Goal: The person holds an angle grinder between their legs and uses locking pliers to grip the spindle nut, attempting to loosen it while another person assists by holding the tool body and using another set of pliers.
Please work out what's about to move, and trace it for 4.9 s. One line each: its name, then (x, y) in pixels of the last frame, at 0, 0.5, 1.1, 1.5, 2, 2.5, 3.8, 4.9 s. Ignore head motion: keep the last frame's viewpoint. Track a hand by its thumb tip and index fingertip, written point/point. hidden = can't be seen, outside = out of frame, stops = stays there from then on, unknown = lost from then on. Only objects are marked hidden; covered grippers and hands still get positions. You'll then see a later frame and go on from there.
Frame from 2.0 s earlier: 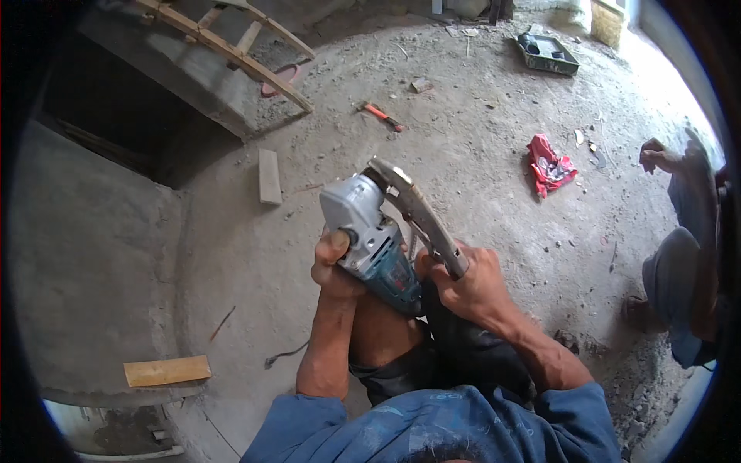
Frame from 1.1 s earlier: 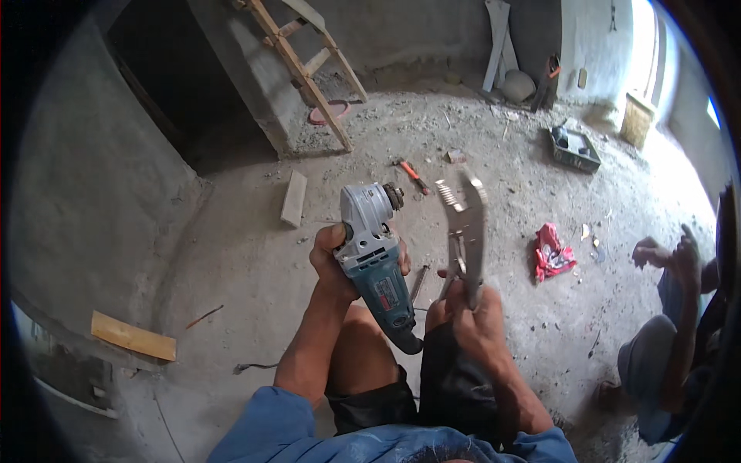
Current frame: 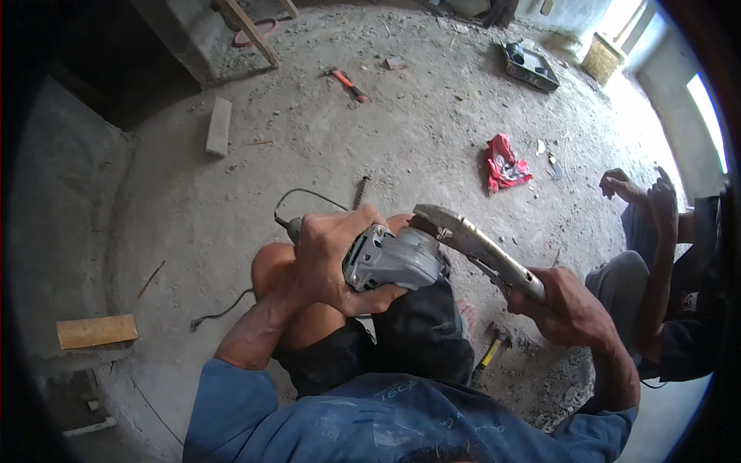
teal and silver angle grinder: (368, 257) (356, 239) (350, 240) (351, 241) (352, 243) (353, 243) (349, 239) (343, 244)
metal locking pliers: (480, 251) (493, 292) (503, 297) (517, 305) (513, 305) (510, 307) (483, 306) (476, 310)
left hand: (407, 283)/(385, 236) (422, 306)/(412, 253) (428, 319)/(409, 264) (428, 318)/(413, 265) (426, 316)/(416, 267) (421, 319)/(419, 271) (414, 321)/(407, 264) (413, 321)/(407, 269)
right hand: (514, 298)/(516, 298) (523, 330)/(516, 303) (521, 337)/(519, 316) (531, 346)/(525, 317) (531, 349)/(524, 321) (524, 353)/(521, 324) (524, 354)/(514, 315) (522, 357)/(513, 320)

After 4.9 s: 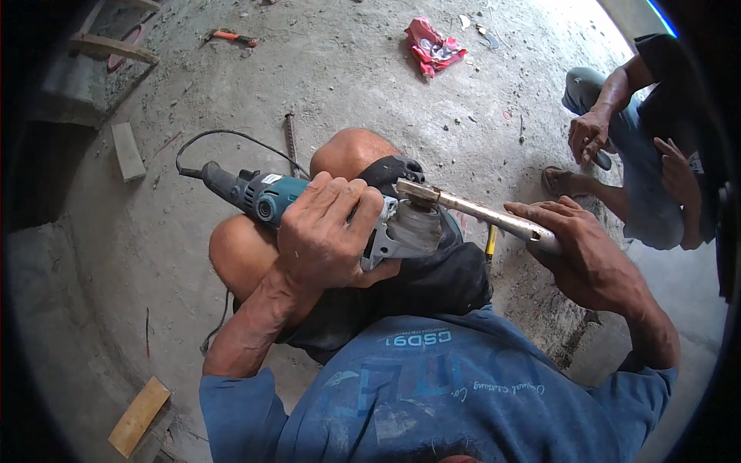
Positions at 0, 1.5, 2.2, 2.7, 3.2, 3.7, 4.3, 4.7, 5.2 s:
metal locking pliers: (469, 210) (485, 202) (490, 208) (490, 209) (487, 209) (489, 201) (500, 197) stops
left hand: (404, 250)/(373, 196) (400, 253)/(386, 194) (402, 255)/(387, 201) (397, 248)/(386, 200) stops
right hand: (540, 248)/(514, 208) (540, 251)/(522, 216) (548, 260)/(531, 227) (543, 260)/(528, 223) (539, 256)/(526, 235) (552, 255)/(526, 229) (564, 257)/(537, 234) (564, 260)/(536, 235) (560, 250)/(532, 218)

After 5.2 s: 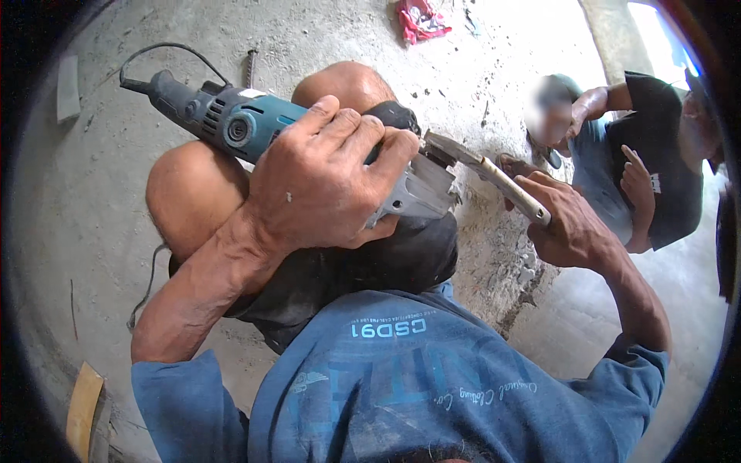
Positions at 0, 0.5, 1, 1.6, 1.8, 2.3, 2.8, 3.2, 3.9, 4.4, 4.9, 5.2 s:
metal locking pliers: (489, 172) (483, 173) (489, 175) (488, 172) (489, 171) (486, 172) (482, 168) (484, 166) (474, 156) (472, 149) (489, 149) (514, 136)
left hand: (396, 208)/(391, 140) (383, 207)/(389, 146) (381, 202)/(383, 140) (382, 204)/(389, 141) (385, 201)/(392, 141) (386, 200)/(394, 140) (382, 199)/(391, 137) (385, 194)/(388, 132) (383, 193)/(377, 125) (380, 187)/(376, 127) (390, 193)/(373, 130) (391, 194)/(375, 133)
right hand: (540, 229)/(515, 195) (537, 231)/(517, 200) (517, 222)/(517, 205) (507, 216)/(523, 203) (504, 216)/(517, 208) (510, 233)/(516, 207) (510, 231)/(510, 200) (507, 211)/(512, 203) (493, 192)/(488, 185) (472, 183)/(469, 174) (496, 190)/(487, 164) (511, 186)/(498, 167)

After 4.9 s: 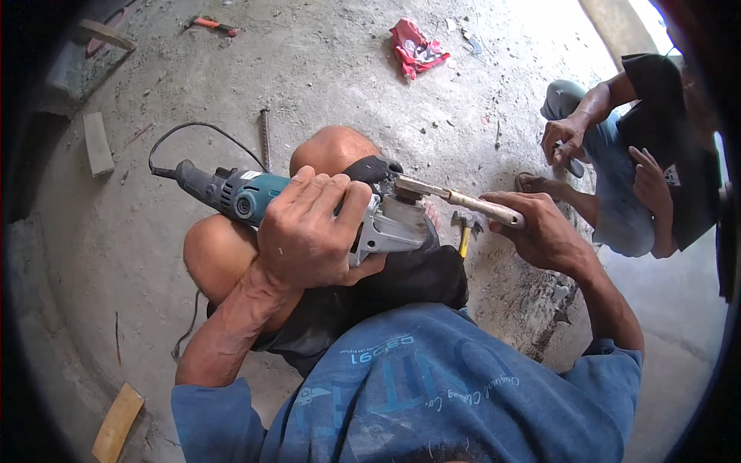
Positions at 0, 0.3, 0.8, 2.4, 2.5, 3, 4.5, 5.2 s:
teal and silver angle grinder: (271, 198) (269, 200) (278, 204) (342, 122) (345, 103) (257, 22) (352, 107) (370, 52)
metal locking pliers: (456, 199) (483, 180) (524, 151) (640, 101) stops
left hand: (382, 245)/(356, 194) (383, 246)/(358, 197) (397, 258)/(348, 195) (389, 152)/(333, 95) (389, 129)/(330, 74) outside (434, 131)/(409, 88) (411, 36)/(365, 33)
right hand: (492, 225)/(483, 200) (506, 219)/(495, 201) (523, 167)/(479, 177) (378, 197)/(375, 88) (371, 193)/(370, 79) (268, 124)/(312, 20) (355, 82)/(325, 54) (416, 76)/(364, 50)

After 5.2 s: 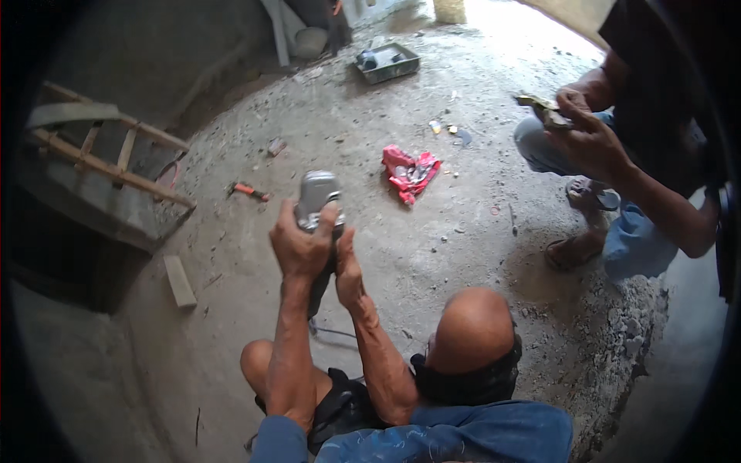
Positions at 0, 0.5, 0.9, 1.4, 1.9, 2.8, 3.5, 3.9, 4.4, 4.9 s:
teal and silver angle grinder: (321, 226) (363, 235) (366, 238) (365, 241) (351, 244) (376, 250) stops
left hand: (337, 205)/(313, 212) (370, 278)/(338, 233) (362, 287)/(348, 253) (356, 289)/(350, 262) (348, 291)/(342, 260) (365, 288)/(350, 257) (370, 288)/(354, 257) (370, 288)/(355, 256) (367, 288)/(353, 245) (366, 288)/(352, 250)
right hand: (358, 232)/(328, 218) (410, 227)/(354, 216) (409, 219)/(358, 210) (409, 219)/(360, 210) (406, 221)/(357, 210) (420, 221)/(374, 211) (424, 221)/(380, 210) (424, 222)/(379, 211) stops

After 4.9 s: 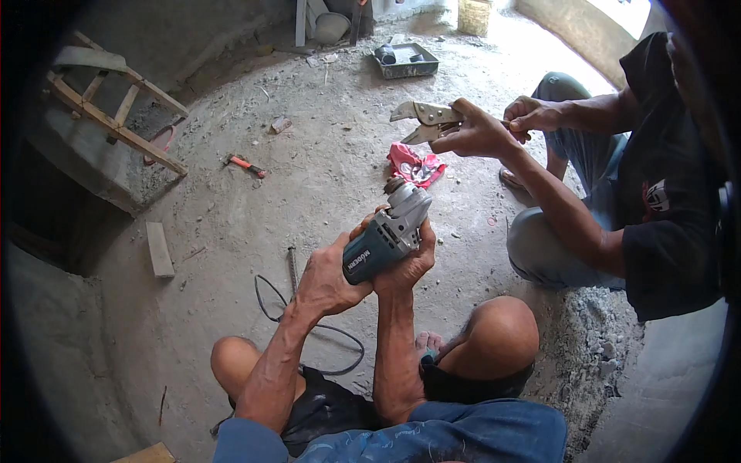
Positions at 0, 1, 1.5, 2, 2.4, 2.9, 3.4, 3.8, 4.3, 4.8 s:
left hand: (368, 279)/(356, 238) (367, 280)/(355, 239) (366, 279)/(355, 238) (367, 283)/(355, 243) (372, 284)/(355, 245) (369, 283)/(352, 252) (365, 285)/(349, 254) (374, 283)/(358, 253) (372, 285)/(357, 251) (374, 274)/(360, 241)
right hand: (430, 219)/(386, 203) (421, 221)/(382, 204) (423, 223)/(381, 207) (427, 223)/(388, 208) (424, 224)/(391, 210) (415, 210)/(409, 193) (429, 172)/(435, 133) (436, 165)/(449, 138) (430, 218)/(393, 203) (431, 206)/(393, 193)

